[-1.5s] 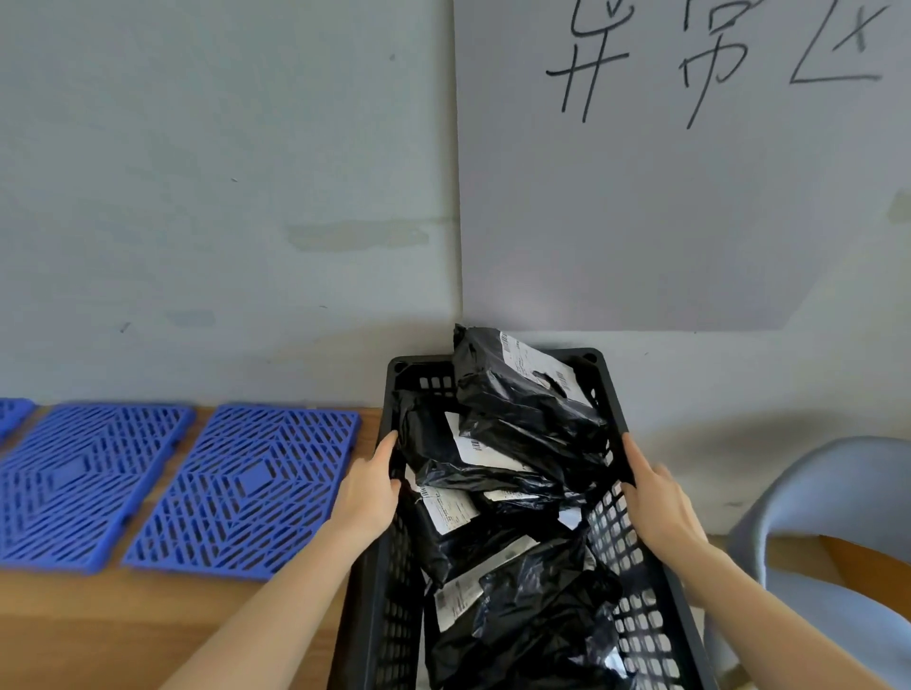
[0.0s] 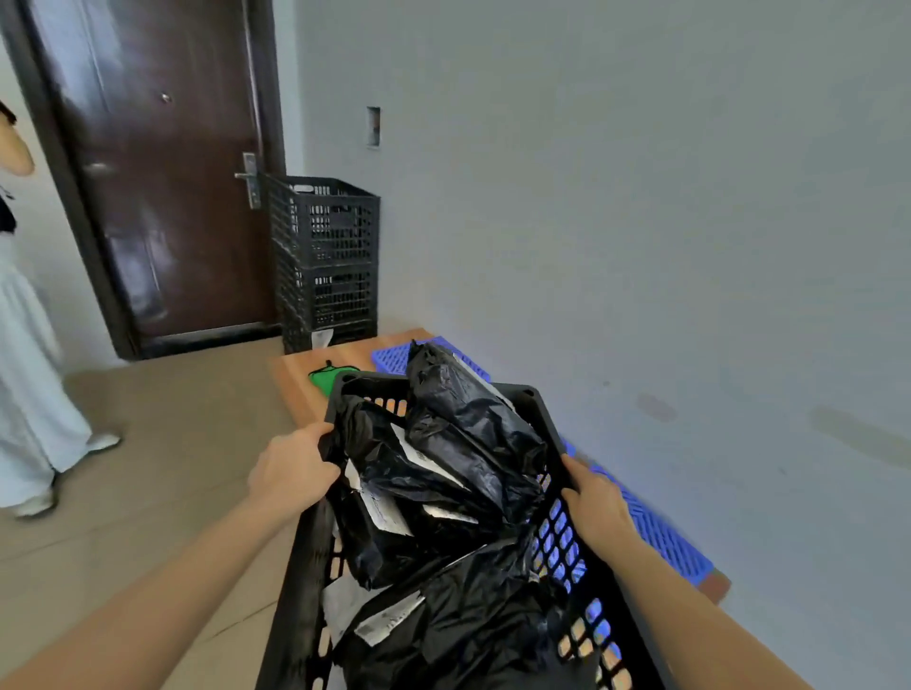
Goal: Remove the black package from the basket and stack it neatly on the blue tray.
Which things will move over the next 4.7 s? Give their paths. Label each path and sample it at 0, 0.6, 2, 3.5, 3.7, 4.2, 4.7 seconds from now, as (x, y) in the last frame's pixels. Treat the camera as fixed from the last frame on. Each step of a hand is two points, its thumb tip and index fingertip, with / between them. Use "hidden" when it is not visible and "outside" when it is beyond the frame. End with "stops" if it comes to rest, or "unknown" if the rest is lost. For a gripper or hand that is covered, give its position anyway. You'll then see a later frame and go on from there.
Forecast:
black plastic basket: (455, 555) (451, 480) (455, 469) (634, 681) stops
black package with a hole in its label: (473, 424) (473, 424) (473, 424) (384, 358) (382, 356) (359, 324) (321, 269)
left hand: (332, 468)/(335, 418) (331, 451)/(325, 429) (321, 396)/(313, 398) (362, 341)/(394, 336) (365, 348)/(391, 334) (345, 340)/(371, 315) (321, 307)/(340, 273)
right hand: (568, 492)/(558, 456) (499, 407)/(489, 383) (496, 388)/(500, 374) (423, 349)/(437, 354) (415, 347)/(429, 358) (371, 329)/(394, 334) (333, 290)/(349, 272)

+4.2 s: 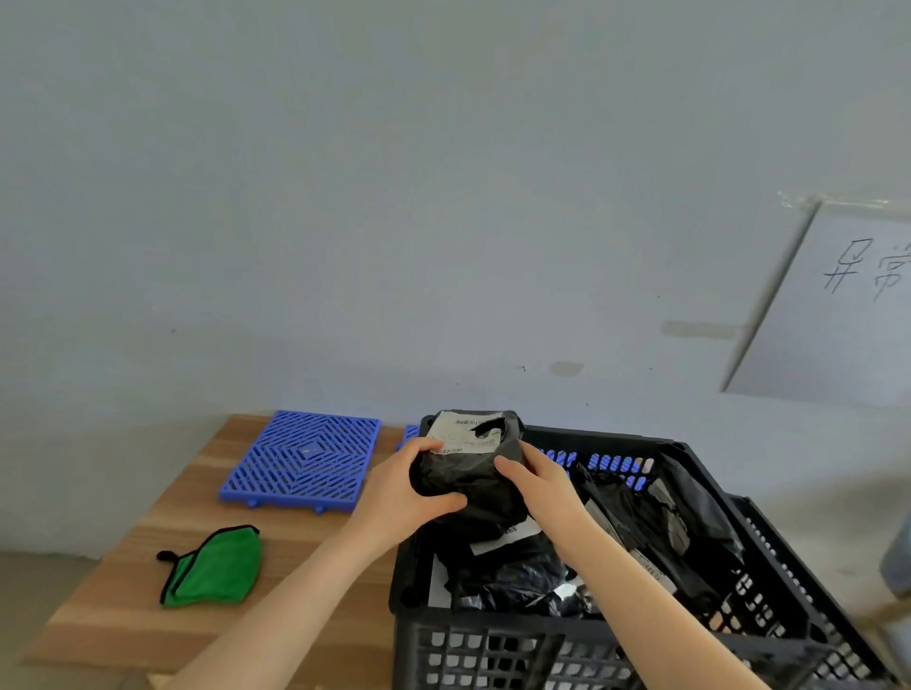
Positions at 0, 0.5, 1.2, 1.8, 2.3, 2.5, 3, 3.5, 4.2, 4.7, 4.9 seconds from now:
black package with a hole in its label: (470, 462) (409, 424) (255, 382) (268, 388) (277, 426) (282, 435) (285, 437) (283, 434) (274, 431) stops
black package with a wide white label: (505, 555) (505, 555) (505, 555) (505, 555) (505, 555) (505, 555) (505, 555) (505, 555) (505, 555) (505, 555) (483, 499)
left hand: (465, 496)/(443, 441) (400, 479)/(376, 413) (223, 429)/(207, 371) (246, 408)/(247, 366) (251, 444)/(254, 413) (257, 452)/(261, 423) (257, 452)/(264, 420) (251, 448)/(258, 413) (322, 385)/(330, 367) (447, 454)/(458, 426) (474, 504)/(491, 452)
right hand: (494, 458)/(495, 445) (435, 444)/(438, 406) (256, 404)/(264, 371) (274, 395)/(284, 374) (274, 437)/(283, 415) (279, 447)/(291, 425) (278, 447)/(292, 425) (280, 438)/(297, 420) (348, 391)/(359, 375) (484, 458)/(497, 435) (497, 469)/(513, 447)

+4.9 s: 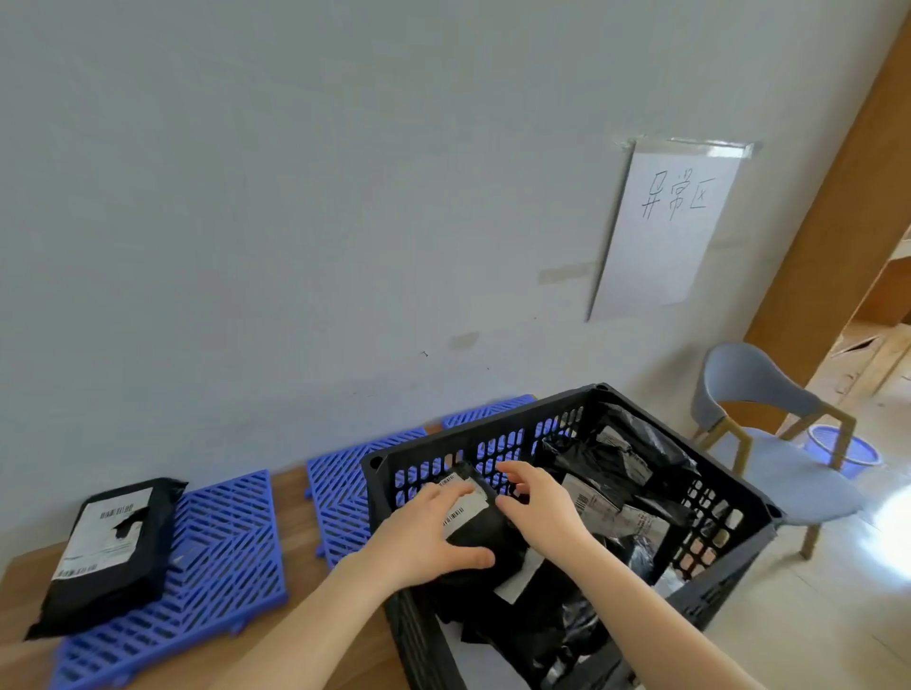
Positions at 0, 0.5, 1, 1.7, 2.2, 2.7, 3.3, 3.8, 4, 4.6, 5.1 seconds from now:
black package with a wide white label: (473, 526) (467, 517) (462, 498) (418, 469) (226, 494) (95, 523) (85, 509) (107, 523) (109, 523) (104, 522) (93, 527)
left hand: (497, 551)/(475, 476) (502, 553)/(462, 460) (556, 552)/(469, 484) (526, 546)/(418, 475) (296, 589)/(185, 516) (126, 615)/(34, 548) (96, 565)/(34, 510) (97, 568)/(60, 519) (92, 572)/(66, 521) (96, 573)/(68, 519) (121, 501)/(119, 475)
right hand: (496, 494)/(497, 459) (465, 512)/(468, 484) (511, 515)/(503, 470) (485, 512)/(476, 443) (256, 555)/(252, 467) (99, 580)/(90, 509) (88, 545)/(104, 484) (96, 554)/(117, 504) (95, 555)/(123, 504) (90, 548)/(119, 500) (160, 463)/(177, 436)

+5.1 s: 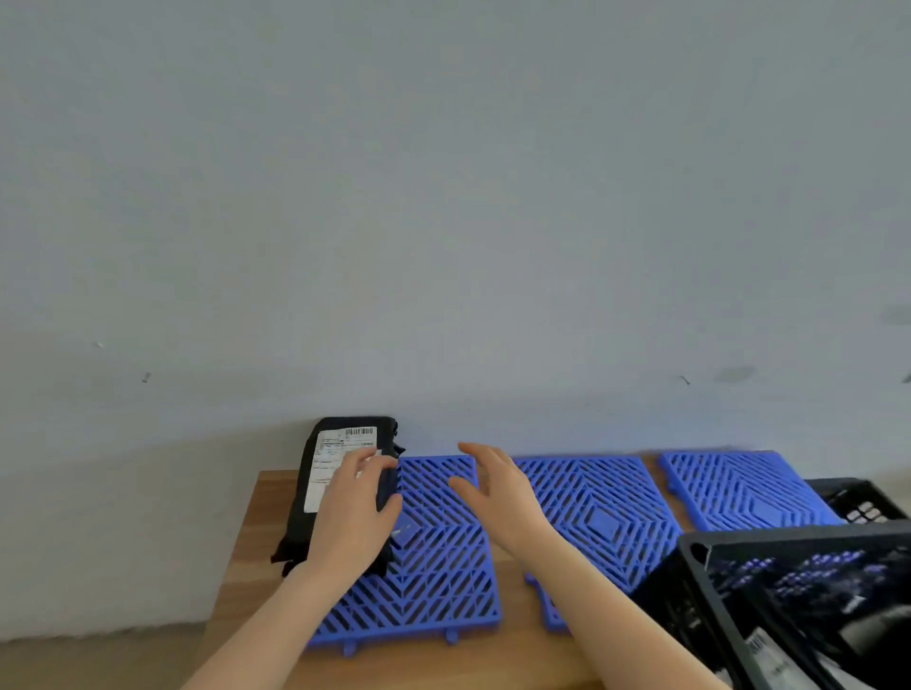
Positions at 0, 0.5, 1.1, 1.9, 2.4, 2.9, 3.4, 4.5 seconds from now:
black package with a split label: (780, 657) (780, 657) (780, 657) outside outside outside (485, 660) (342, 466)
left hand: (399, 493)/(397, 461) (718, 538)/(725, 515) (840, 616)/(835, 569) outside outside outside outside/(390, 668) (307, 531)/(300, 472)
right hand: (451, 471)/(459, 437) (767, 539)/(751, 496) (848, 621)/(821, 571) outside/(852, 647) outside outside outside/(522, 623) (359, 520)/(367, 454)

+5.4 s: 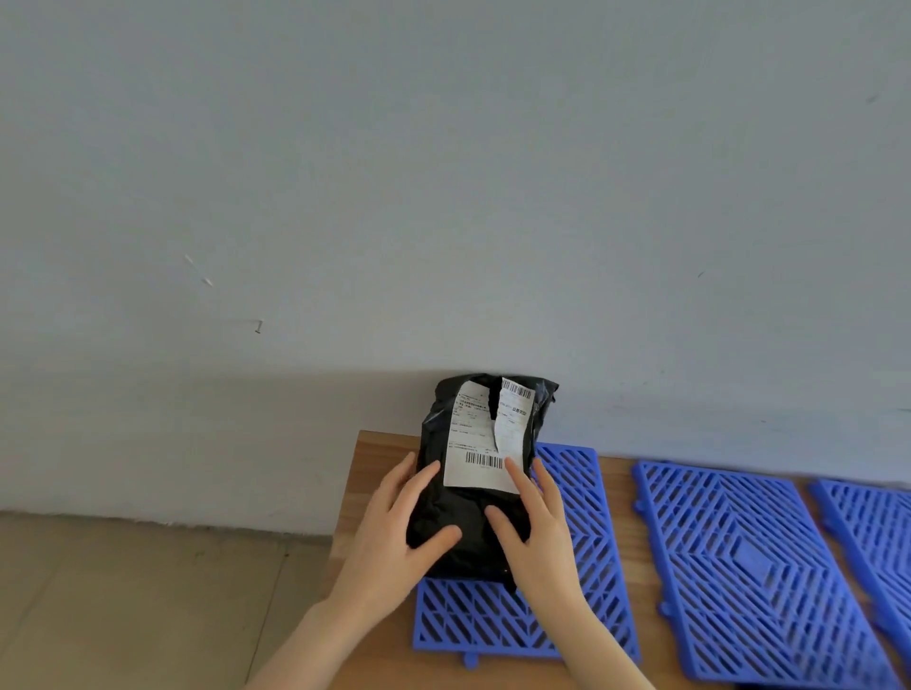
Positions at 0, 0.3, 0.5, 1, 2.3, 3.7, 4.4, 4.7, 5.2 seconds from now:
black package with pointed corners: hidden hidden hidden hidden outside hidden hidden outside (704, 609)
left hand: (457, 528)/(438, 459) (453, 553)/(438, 485) (457, 541)/(438, 476) (502, 570)/(493, 508) outside outside outside outside (578, 598)/(558, 521)
right hand: (488, 507)/(504, 456) (476, 544)/(500, 485) (480, 531)/(501, 476) (606, 579)/(636, 504) outside outside outside outside (618, 594)/(640, 497)

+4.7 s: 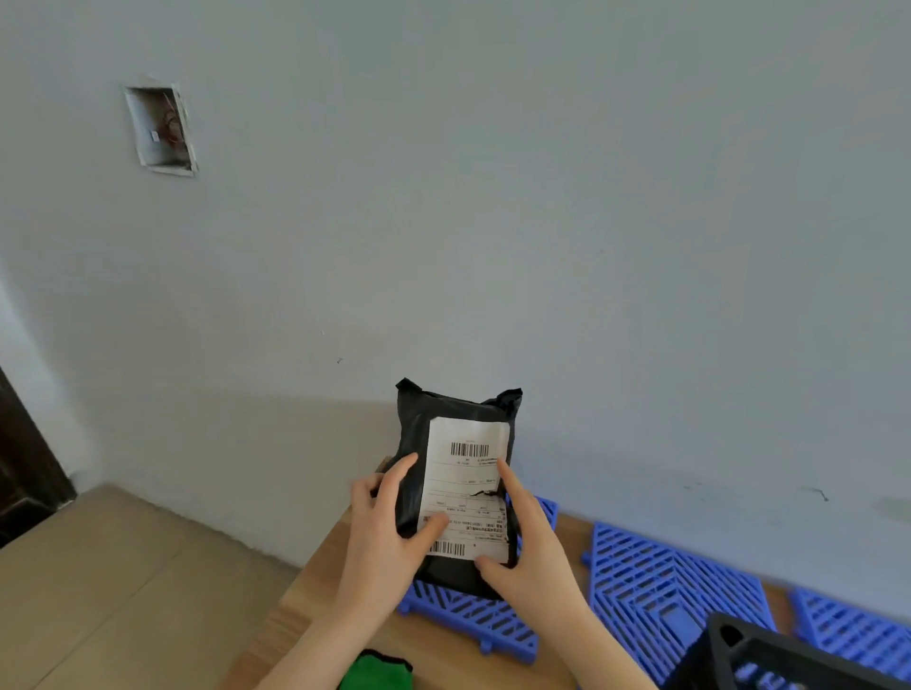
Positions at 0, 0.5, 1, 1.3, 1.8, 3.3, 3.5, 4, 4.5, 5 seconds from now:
black package with pointed corners: (458, 487) (445, 433) (424, 417) (415, 413) (412, 411) hidden hidden hidden hidden (738, 561)
left hand: (443, 519)/(415, 454) (434, 482)/(428, 432) (423, 462)/(426, 428) (419, 458)/(421, 430) (419, 456)/(420, 429) outside outside outside outside outside
right hand: (480, 557)/(499, 463) (460, 490)/(479, 433) (447, 469)/(465, 437) (441, 464)/(459, 436) (440, 457)/(457, 432) outside outside outside outside outside

